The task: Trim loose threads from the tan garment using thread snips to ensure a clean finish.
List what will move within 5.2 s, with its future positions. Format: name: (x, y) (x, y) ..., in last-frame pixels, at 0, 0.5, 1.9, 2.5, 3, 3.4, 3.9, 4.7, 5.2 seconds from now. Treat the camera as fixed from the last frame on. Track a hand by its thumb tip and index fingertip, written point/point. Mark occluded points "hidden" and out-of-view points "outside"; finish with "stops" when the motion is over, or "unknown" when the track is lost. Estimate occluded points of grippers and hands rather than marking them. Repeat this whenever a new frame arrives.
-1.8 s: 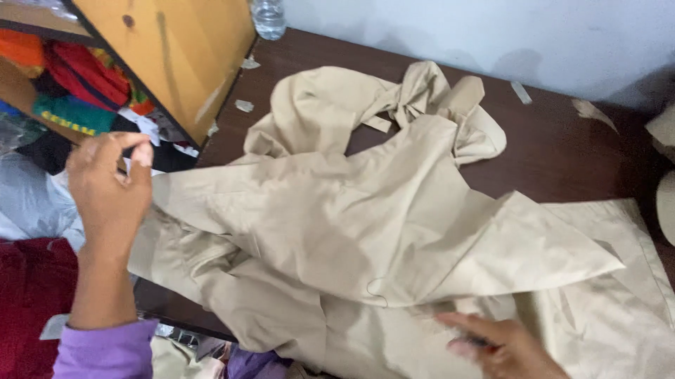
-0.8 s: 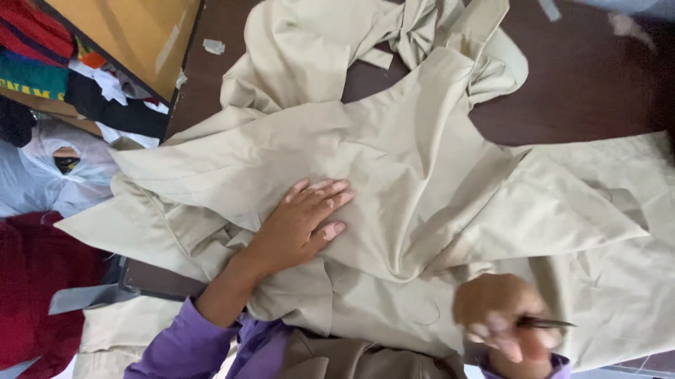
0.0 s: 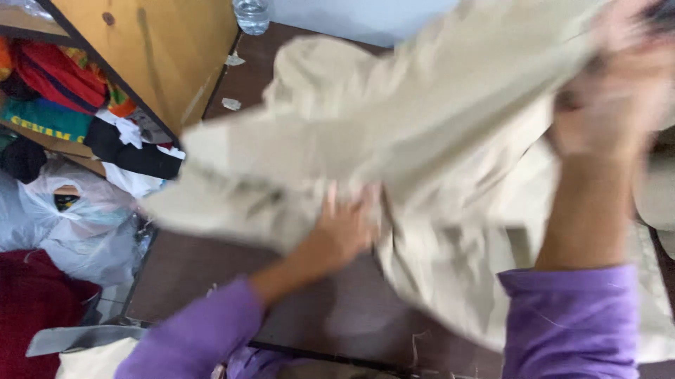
tan shirt garment: (401, 163) (416, 147) (427, 165) (406, 156) (406, 144) (407, 145) (406, 146) (411, 149) (404, 151)
black thread snips: (656, 15) (674, 373) outside (454, 353) (450, 195) (491, 206) (387, 250) (397, 248) (417, 247)
left hand: (372, 229)/(378, 215) (364, 182)/(367, 160) (303, 145)/(315, 149) (298, 148)/(304, 147) (295, 151)/(298, 157) (277, 147)/(305, 146) (321, 177)/(328, 172) (326, 181)/(331, 170) (327, 182)/(334, 173)
right hand: (599, 33)/(579, 23) outside outside/(497, 368) (440, 346)/(422, 322) (448, 201)/(452, 182) (485, 211)/(494, 195) (408, 250)/(383, 221) (402, 243)/(387, 232) (404, 244)/(400, 243)

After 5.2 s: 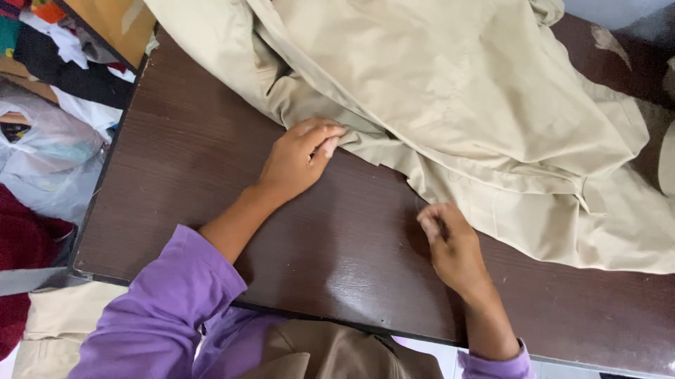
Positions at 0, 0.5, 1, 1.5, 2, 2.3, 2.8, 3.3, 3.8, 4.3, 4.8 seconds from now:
tan shirt garment: (432, 105) (447, 103) (444, 99) (444, 107) (471, 119) (482, 121) (482, 122) (476, 109) (466, 101) (463, 103) (461, 106)
black thread snips: (440, 226) (467, 202) (550, 332) (472, 174) (632, 250) (563, 183) (428, 152) (392, 177) (395, 172) (390, 159) (374, 161)
left hand: (337, 141)/(346, 131) (365, 158)/(375, 148) (362, 163)/(371, 155) (351, 152)/(366, 146) (218, 93)/(290, 79) (281, 98)/(294, 101) (299, 109)/(305, 118) (338, 133)/(346, 134) (341, 138)/(346, 129) (357, 165)/(351, 151) (357, 164)/(353, 163)
right hand: (424, 221)/(419, 219) (465, 198)/(463, 183) (519, 323)/(506, 339) (441, 169)/(455, 142) (638, 221)/(635, 205) (549, 180)/(546, 175) (403, 146)/(396, 139) (364, 161)/(357, 172) (379, 158)/(372, 152) (380, 158)/(380, 144) (362, 165)/(376, 153)

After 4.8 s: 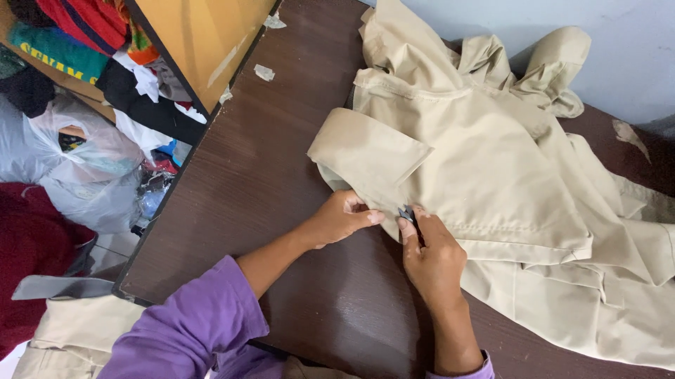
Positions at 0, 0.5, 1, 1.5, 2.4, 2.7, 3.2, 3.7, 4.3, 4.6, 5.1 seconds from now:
tan shirt garment: (496, 179) (497, 179) (498, 182) (492, 184) (495, 194) (497, 187) (505, 193) (511, 192) stops
black thread snips: (407, 216) (411, 214) (426, 224) (451, 216) (480, 221) (413, 235) (414, 242) (444, 247) (404, 250) (373, 262) (349, 259)
left hand: (392, 216)/(387, 215) (390, 216)/(388, 217) (389, 217)/(386, 215) (369, 202)/(369, 202) (354, 183)/(354, 147) (357, 189)/(368, 160) (375, 209)/(378, 173) (375, 209)/(377, 174) (374, 208)/(379, 178) (375, 209)/(379, 177) (360, 196)/(378, 176)
right hand: (396, 218)/(410, 208) (400, 216)/(411, 208) (399, 216)/(408, 207) (433, 207)/(431, 214) (465, 208)/(475, 204) (404, 226)/(405, 214) (400, 217)/(397, 215) (429, 222)/(419, 236) (382, 246)/(380, 253) (364, 260)/(355, 235) (344, 259)/(344, 253)

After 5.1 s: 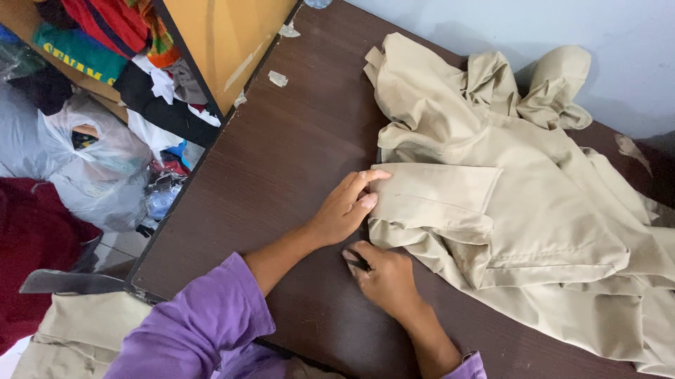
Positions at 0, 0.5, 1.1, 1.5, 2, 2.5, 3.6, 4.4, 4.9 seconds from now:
tan shirt garment: (522, 195) (525, 196) (543, 200) (521, 197) (510, 192) (512, 199) (497, 183) (520, 198) (521, 201)
black thread snips: (356, 259) (356, 257) (357, 254) (338, 235) (332, 228) (327, 236) (331, 231) (331, 224) (349, 227)
left hand: (370, 197)/(388, 178) (372, 195)/(386, 177) (377, 188)/(388, 171) (361, 174)/(370, 154) (352, 168)/(362, 147) (355, 173)/(367, 154) (351, 169)/(361, 149) (357, 164)/(367, 144) (357, 165)/(366, 147)
right hand: (351, 259)/(351, 253) (353, 261)/(350, 249) (352, 253)/(353, 246) (343, 242)/(345, 229) (338, 237)/(341, 226) (333, 245)/(337, 229) (337, 243)/(339, 222) (334, 230)/(334, 214) (348, 228)/(348, 218)

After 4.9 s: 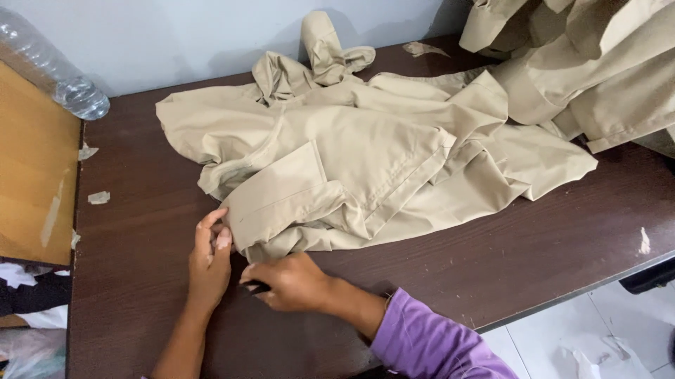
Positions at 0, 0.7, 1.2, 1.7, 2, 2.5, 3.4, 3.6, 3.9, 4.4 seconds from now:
black thread snips: (256, 285) (467, 157) (471, 189) (365, 185) (366, 186) (382, 181) (351, 206) (350, 206) (348, 210) (347, 211)
left hand: (224, 234)/(226, 212) (221, 236)/(221, 214) (218, 232)/(218, 211) (311, 254)/(319, 243) (298, 216)/(305, 211) (293, 208)/(294, 202) (323, 219)/(309, 203) (321, 220)/(312, 210) (334, 247)/(332, 273) (260, 156)/(258, 153)
right hand: (258, 287)/(248, 280) (447, 156)/(446, 156) (496, 174)/(456, 209) (339, 193)/(337, 191) (340, 196)/(340, 198) (356, 185)/(356, 189) (328, 218)/(332, 220) (327, 217)/(332, 219) (323, 221)/(328, 223) (329, 218)/(332, 219)

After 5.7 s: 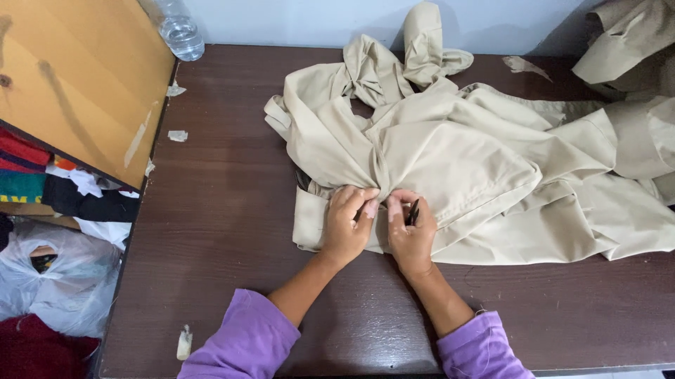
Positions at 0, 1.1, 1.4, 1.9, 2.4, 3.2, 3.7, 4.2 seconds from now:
tan shirt garment: (454, 168) (461, 169) (464, 171) (420, 192) (428, 88) (422, 133) (414, 127) (408, 132)
black thread snips: (412, 213) (449, 233) (516, 126) (468, 153) outside (460, 180) (444, 175) (445, 191)
left hand: (376, 200)/(378, 191) (385, 229)/(383, 219) (378, 231)/(379, 224) (279, 202)/(260, 188) (221, 85)/(219, 93) (327, 188)/(332, 170) (331, 191)/(341, 171) (343, 199)/(357, 191)
right hand: (394, 195)/(396, 191) (425, 202)/(430, 211) (505, 132)/(494, 107) (449, 168)/(456, 155) (638, 47)/(646, 49) (453, 180)/(458, 166) (427, 172)/(423, 168) (419, 190)/(424, 210)

